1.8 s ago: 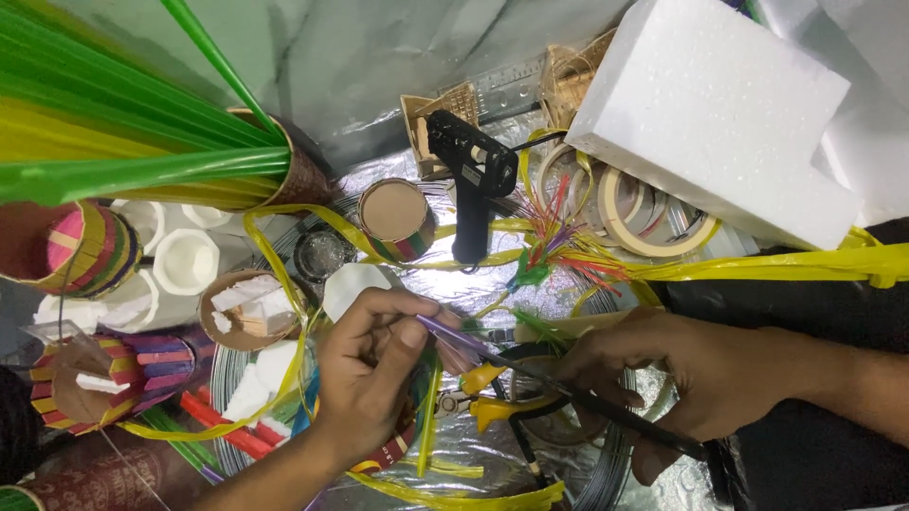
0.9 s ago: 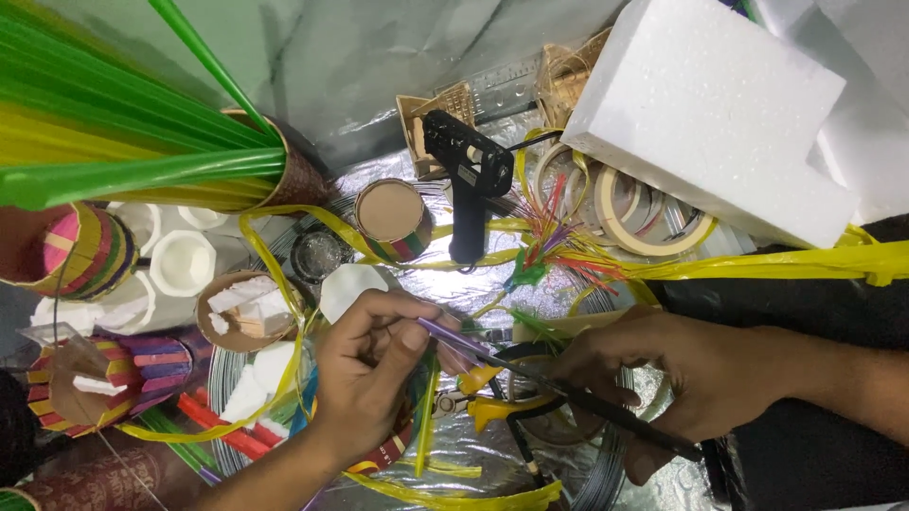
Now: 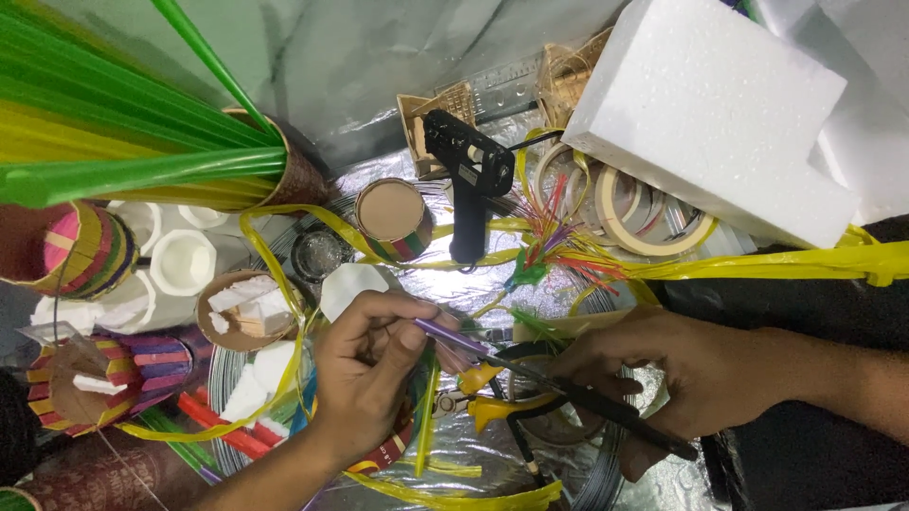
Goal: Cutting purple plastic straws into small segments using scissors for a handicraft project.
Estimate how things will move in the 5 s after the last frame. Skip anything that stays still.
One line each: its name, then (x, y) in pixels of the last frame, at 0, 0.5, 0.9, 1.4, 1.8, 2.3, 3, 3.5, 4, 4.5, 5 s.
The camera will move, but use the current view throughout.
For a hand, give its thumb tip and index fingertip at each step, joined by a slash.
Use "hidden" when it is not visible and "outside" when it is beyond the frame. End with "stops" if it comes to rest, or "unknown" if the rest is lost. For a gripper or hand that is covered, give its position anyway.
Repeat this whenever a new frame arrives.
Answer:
purple plastic straw piece: (450, 338) (448, 338) (448, 339) (455, 343) (455, 343) (462, 346) (468, 348) stops
left hand: (417, 333)/(431, 315) (415, 335)/(429, 316) (415, 335)/(427, 319) (422, 341)/(434, 323) (421, 342)/(432, 322) (430, 343)/(440, 325) (438, 346)/(447, 329) (439, 348)/(447, 328) (444, 348)/(452, 330) (444, 350)/(452, 331) (452, 357)/(452, 334)

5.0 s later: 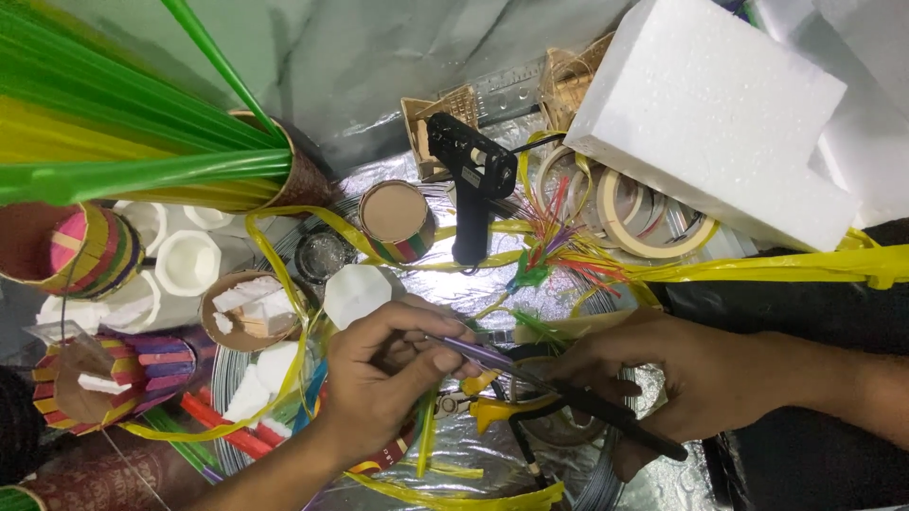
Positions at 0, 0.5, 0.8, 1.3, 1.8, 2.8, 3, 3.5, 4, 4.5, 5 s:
purple plastic straw piece: (474, 351) (449, 333) (440, 327) (445, 330) (446, 331) (451, 337) (450, 335) (448, 334) (455, 337) (454, 337) (462, 341)
left hand: (454, 357)/(455, 335) (417, 330)/(429, 310) (406, 322)/(421, 304) (412, 324)/(425, 307) (409, 323)/(426, 311) (416, 327)/(431, 313) (416, 326)/(431, 313) (414, 326)/(430, 310) (428, 336)/(436, 311) (421, 331)/(434, 310) (430, 338)/(443, 317)
right hand: (618, 476)/(541, 382) (633, 481)/(549, 388) (638, 484)/(556, 393) (638, 482)/(554, 390) (638, 482)/(554, 390) (633, 482)/(551, 392) (633, 485)/(551, 391) (628, 477)/(543, 380) (631, 483)/(549, 391) stops

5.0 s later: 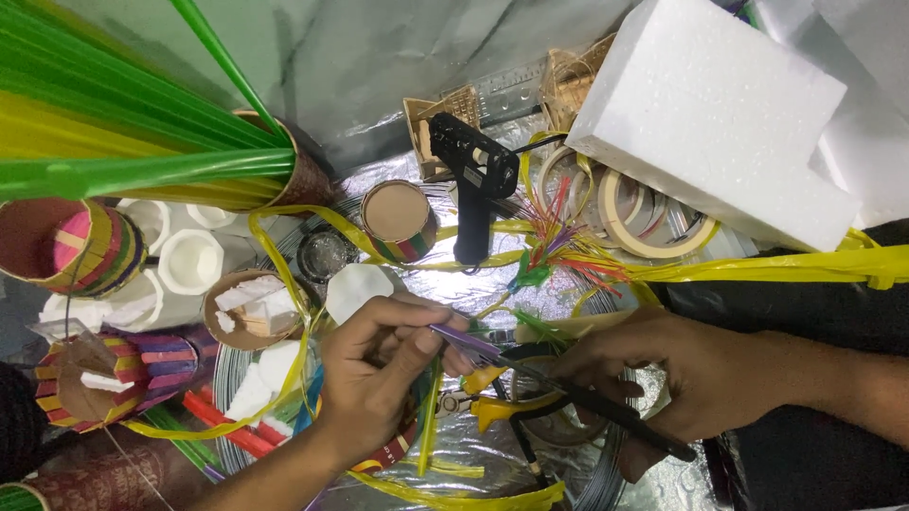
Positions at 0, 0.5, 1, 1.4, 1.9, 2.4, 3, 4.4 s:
purple plastic straw piece: (463, 341) (462, 340) (468, 342) (469, 343) (476, 348) (479, 351) (480, 354) (441, 323)
left hand: (431, 337)/(444, 317) (430, 336)/(443, 315) (437, 339)/(450, 322) (439, 341)/(450, 320) (448, 346)/(457, 328) (451, 351)/(461, 335) (456, 356)/(464, 336) (402, 316)/(416, 308)
right hand: (628, 478)/(549, 385) (627, 475)/(546, 379) (625, 476)/(547, 381) (622, 474)/(551, 383) (625, 479)/(551, 383) (627, 481)/(548, 383) (623, 481)/(545, 383) (658, 483)/(561, 391)

